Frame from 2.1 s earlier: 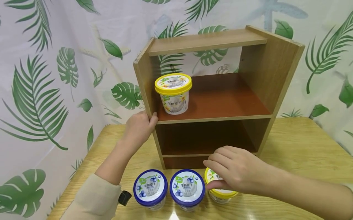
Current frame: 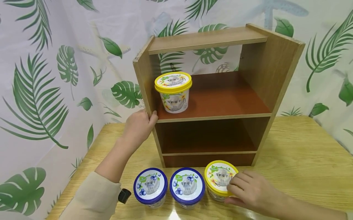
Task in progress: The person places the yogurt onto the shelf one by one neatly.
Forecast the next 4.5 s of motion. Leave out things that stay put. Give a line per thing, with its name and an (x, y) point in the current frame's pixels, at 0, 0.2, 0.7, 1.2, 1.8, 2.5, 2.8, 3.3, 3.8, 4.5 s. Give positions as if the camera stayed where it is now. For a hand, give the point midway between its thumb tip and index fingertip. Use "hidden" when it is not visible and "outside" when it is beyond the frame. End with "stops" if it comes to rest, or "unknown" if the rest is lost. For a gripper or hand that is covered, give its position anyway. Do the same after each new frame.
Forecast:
yellow-lidded yogurt cup: (221, 181) (221, 180) (221, 181) (221, 181) (220, 180) (222, 178) (224, 178) (226, 175) (231, 165) (236, 155)
right hand: (228, 188) (227, 187) (229, 187) (230, 186) (230, 185) (233, 182) (235, 182) (237, 180) (243, 172) (249, 163)

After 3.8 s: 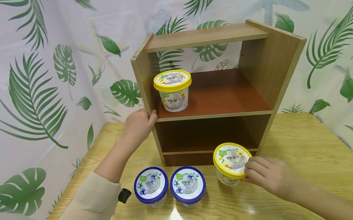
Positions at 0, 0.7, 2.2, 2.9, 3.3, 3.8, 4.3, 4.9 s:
yellow-lidded yogurt cup: (232, 164) (237, 154) hidden (255, 116) (251, 108) (246, 98) (244, 95) (242, 90)
right hand: (244, 170) (250, 161) unknown

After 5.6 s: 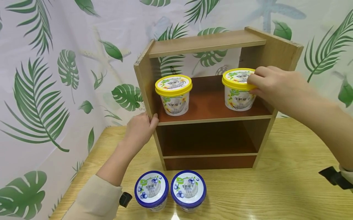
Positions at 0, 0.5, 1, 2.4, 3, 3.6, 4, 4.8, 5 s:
right hand: (251, 92) (250, 90) (247, 88) (244, 116) (234, 132) (226, 148) (217, 159) (208, 176) (207, 180)

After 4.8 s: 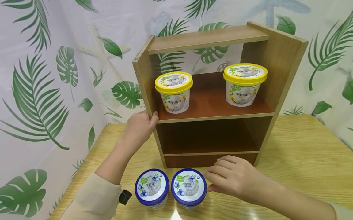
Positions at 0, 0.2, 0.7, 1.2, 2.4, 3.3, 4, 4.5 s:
blue-lidded yogurt cup: (189, 189) (189, 189) (189, 189) (188, 189) (188, 188) (186, 184) (184, 173) (182, 164)
right hand: (208, 175) (207, 178) (206, 185) (204, 190) (203, 189) (203, 184) (200, 173) (198, 165)

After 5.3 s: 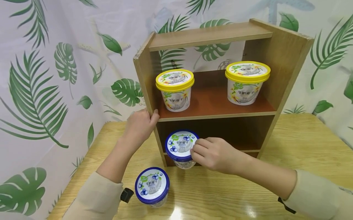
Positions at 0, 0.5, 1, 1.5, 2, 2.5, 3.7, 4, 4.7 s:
blue-lidded yogurt cup: (184, 150) (183, 144) (182, 143) (182, 138) (181, 136) stops
right hand: (197, 149) (196, 142) (193, 143) (193, 139) (191, 138) (190, 134) (184, 154) (180, 165) (171, 189)

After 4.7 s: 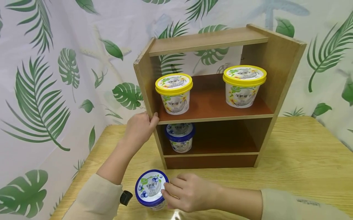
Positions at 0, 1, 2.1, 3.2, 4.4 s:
blue-lidded yogurt cup: (153, 190) (153, 191) (156, 190) (171, 190) (193, 186)
right hand: (171, 190) (165, 200) (167, 194) (183, 196) (203, 190)

